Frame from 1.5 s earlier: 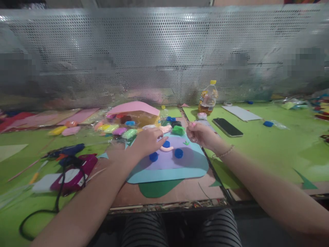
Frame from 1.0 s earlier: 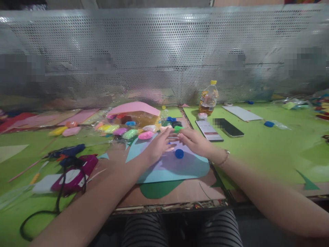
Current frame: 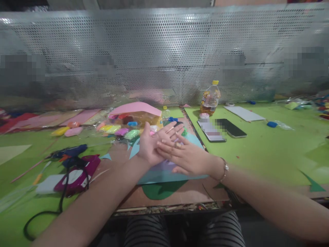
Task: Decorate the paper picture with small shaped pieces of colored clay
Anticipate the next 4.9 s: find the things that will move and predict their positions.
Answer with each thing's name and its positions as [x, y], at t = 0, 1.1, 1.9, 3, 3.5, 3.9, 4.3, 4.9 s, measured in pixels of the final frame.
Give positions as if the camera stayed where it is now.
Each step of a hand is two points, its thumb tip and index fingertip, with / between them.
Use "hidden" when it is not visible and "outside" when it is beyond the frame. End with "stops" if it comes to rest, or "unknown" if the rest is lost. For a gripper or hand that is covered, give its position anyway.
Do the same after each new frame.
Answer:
left hand: [153, 122]/[178, 124] [148, 119]/[173, 119] [143, 115]/[169, 115] [148, 120]/[172, 121] [152, 121]/[177, 125] [147, 119]/[172, 120] stops
right hand: [170, 172]/[157, 149] [169, 166]/[157, 146] [167, 161]/[156, 144] [167, 166]/[155, 148] [167, 164]/[155, 146] [167, 163]/[155, 147] [166, 166]/[153, 151] [166, 163]/[155, 146]

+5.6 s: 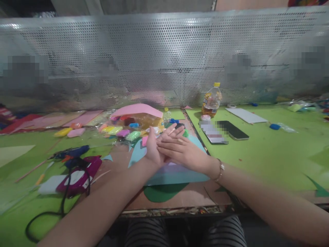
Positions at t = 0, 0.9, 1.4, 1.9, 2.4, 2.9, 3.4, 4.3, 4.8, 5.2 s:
left hand: [153, 126]/[176, 123] [152, 125]/[174, 131] [146, 124]/[171, 130] [152, 123]/[170, 129] [165, 130]/[168, 133] [181, 153]/[182, 153] [180, 152]/[180, 155] [179, 152]/[178, 155] stops
right hand: [168, 158]/[157, 150] [191, 140]/[188, 143] [192, 143]/[188, 147] [195, 141]/[187, 144] [192, 141]/[188, 144] [194, 142]/[189, 147] [196, 141]/[186, 142] [196, 146]/[186, 145] [197, 149]/[184, 140] unknown

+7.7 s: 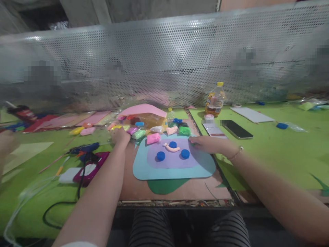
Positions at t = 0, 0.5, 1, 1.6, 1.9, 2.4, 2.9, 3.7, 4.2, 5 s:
pale yellow clay packet: [123, 128] [123, 128] [120, 125] [166, 123] [175, 132] [172, 131] [174, 133] [176, 134] [178, 137] [179, 131]
left hand: [129, 133]/[125, 131] [128, 132]/[124, 130] [123, 123]/[119, 124] [164, 125]/[169, 121] [177, 132]/[180, 132] [171, 129]/[171, 129] [177, 134]/[177, 135] [183, 143]/[181, 127] [186, 150]/[184, 129] [180, 138]/[176, 143]
right hand: [195, 146]/[189, 145] [195, 146]/[189, 144] [195, 146]/[189, 144] [189, 133]/[185, 135] [180, 141]/[178, 144] [197, 120]/[194, 128] [180, 138]/[181, 145] [180, 138]/[183, 142] [180, 142]/[185, 144] [180, 143]/[187, 146]

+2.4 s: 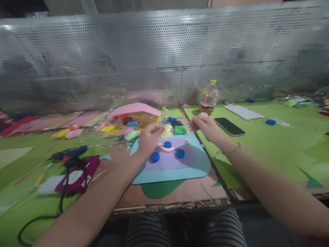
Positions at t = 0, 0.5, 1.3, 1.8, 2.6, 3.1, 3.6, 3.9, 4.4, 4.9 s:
pale yellow clay packet: [166, 132] [168, 134] [170, 135] [172, 138] [173, 132] [174, 139] [173, 136] [171, 135] [172, 138] [173, 139]
left hand: [165, 128]/[165, 129] [171, 133]/[171, 135] [177, 143]/[176, 127] [181, 150]/[179, 128] [175, 138]/[170, 143] [172, 138]/[167, 145] [169, 136]/[163, 144] [178, 143]/[172, 134] [180, 145]/[173, 130] [181, 148]/[176, 133]
right hand: [192, 119]/[189, 127] [175, 138]/[176, 145] [175, 137]/[178, 142] [175, 142]/[180, 144] [175, 143]/[182, 146] [175, 144]/[180, 147] [179, 136]/[185, 141] [183, 139]/[185, 138] [178, 136]/[181, 141] [181, 137]/[184, 143]

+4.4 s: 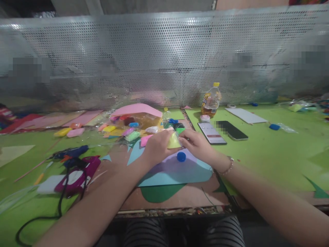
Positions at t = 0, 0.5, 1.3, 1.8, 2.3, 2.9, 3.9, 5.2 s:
pale yellow clay packet: [174, 141] [175, 143] [154, 127] [137, 125] [142, 127] [143, 128] [173, 140] [151, 129]
small pale yellow clay piece: hidden hidden [186, 129] [185, 130] [183, 135] [180, 141] hidden [184, 129]
left hand: [181, 148]/[175, 132] [182, 151]/[177, 135] [160, 131]/[152, 123] [141, 127]/[133, 123] [145, 132]/[140, 121] [145, 132]/[140, 123] [175, 146]/[177, 133] [153, 132]/[151, 129]
right hand: [180, 139]/[183, 144] [182, 140]/[186, 146] [189, 126]/[187, 133] [183, 130]/[188, 140] [184, 130]/[192, 142] [178, 142]/[182, 142] [178, 137]/[184, 145] [183, 132]/[184, 135]

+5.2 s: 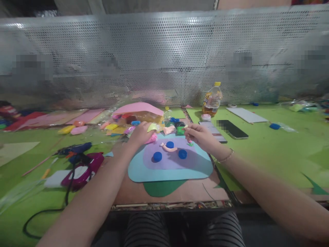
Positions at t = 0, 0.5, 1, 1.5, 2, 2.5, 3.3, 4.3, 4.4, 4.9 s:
pale yellow clay packet: [153, 128] [144, 127] [145, 125] [165, 134] [169, 139] [168, 138] [150, 129] hidden hidden hidden
small pale yellow clay piece: [186, 127] [187, 128] [181, 135] hidden hidden hidden [181, 137] [161, 136] [162, 135] [159, 140]
left hand: [155, 130]/[153, 128] [145, 130]/[144, 128] [146, 129]/[144, 117] [173, 142]/[168, 126] [178, 146]/[174, 130] [175, 142]/[172, 129] [154, 130]/[148, 125] [157, 137]/[159, 136] stops
right hand: [185, 130]/[186, 133] [186, 128]/[194, 140] [182, 136]/[179, 139] [186, 139]/[174, 130] [183, 147]/[169, 139] [187, 140]/[174, 137] [182, 134]/[182, 141] [164, 139]/[163, 140] [165, 139]/[162, 141] [165, 141]/[160, 143]

